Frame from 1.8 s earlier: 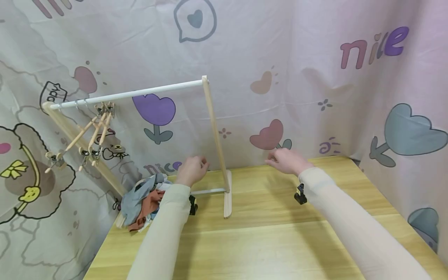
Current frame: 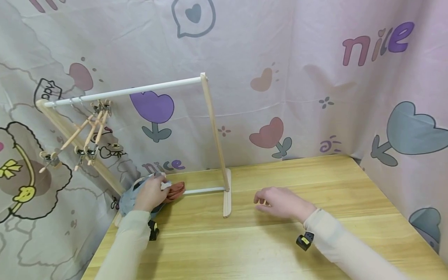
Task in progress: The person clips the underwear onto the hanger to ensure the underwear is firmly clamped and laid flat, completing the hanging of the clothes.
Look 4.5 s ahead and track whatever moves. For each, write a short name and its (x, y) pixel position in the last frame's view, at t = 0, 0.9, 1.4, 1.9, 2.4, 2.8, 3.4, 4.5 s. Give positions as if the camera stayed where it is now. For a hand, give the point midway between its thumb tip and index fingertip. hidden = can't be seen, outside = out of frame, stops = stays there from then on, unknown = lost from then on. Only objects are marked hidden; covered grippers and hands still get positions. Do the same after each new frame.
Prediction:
rust-orange underwear with white waistband: (170, 193) (168, 193) (172, 188) (160, 188) (164, 179) (180, 176) (222, 187) (257, 220)
left hand: (162, 187) (152, 201) (158, 195) (149, 182) (151, 170) (167, 165) (211, 174) (263, 229)
right hand: (253, 208) (254, 212) (257, 214) (258, 216) (258, 217) (260, 217) (263, 217) (275, 212)

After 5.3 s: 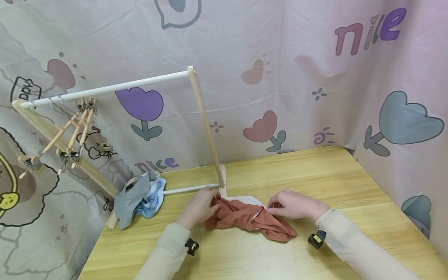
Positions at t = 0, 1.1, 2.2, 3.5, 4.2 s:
rust-orange underwear with white waistband: (251, 217) (259, 223) (256, 227) (261, 212) (256, 212)
left hand: (216, 205) (227, 237) (216, 243) (225, 195) (240, 235)
right hand: (265, 215) (275, 203) (263, 246) (282, 187) (259, 211)

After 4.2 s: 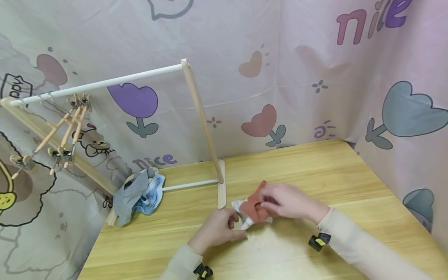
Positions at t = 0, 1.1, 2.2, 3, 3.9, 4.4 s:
rust-orange underwear with white waistband: (255, 208) (269, 209) (278, 203) (269, 209) (268, 218) (273, 217)
left hand: (239, 232) (220, 241) (241, 247) (232, 239) (236, 199) (236, 199)
right hand: (258, 208) (285, 176) (287, 146) (301, 207) (279, 203) (294, 196)

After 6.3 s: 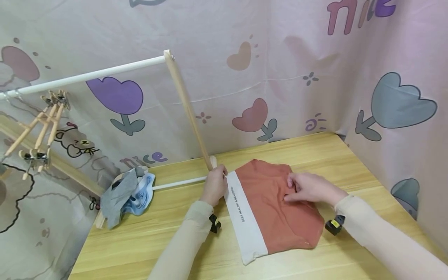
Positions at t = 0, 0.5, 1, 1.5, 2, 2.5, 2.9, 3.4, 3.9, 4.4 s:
left hand: (221, 177) (222, 178) (224, 178) (223, 179) (221, 175) (223, 180) (224, 175) (250, 190) (249, 197) (242, 181)
right hand: (285, 195) (308, 198) (299, 185) (304, 177) (287, 201) (283, 200) (246, 181) (253, 174) (264, 172) (250, 241)

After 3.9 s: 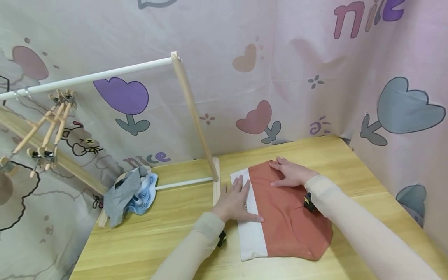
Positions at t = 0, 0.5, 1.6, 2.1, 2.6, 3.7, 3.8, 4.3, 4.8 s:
left hand: (252, 200) (245, 183) unknown
right hand: (267, 175) (253, 244) (286, 242) (287, 233) (283, 229) (276, 218) stops

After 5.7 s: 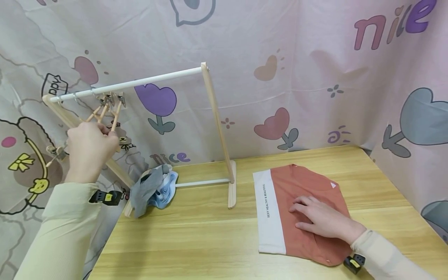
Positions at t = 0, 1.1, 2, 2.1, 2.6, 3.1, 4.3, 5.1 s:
wooden clip hanger: (115, 122) (119, 117) (146, 134) (148, 138) (162, 164) (184, 180) (240, 197) (240, 200)
left hand: (102, 137) (104, 133) (124, 159) (125, 164) (134, 193) (155, 213) (226, 219) (233, 223)

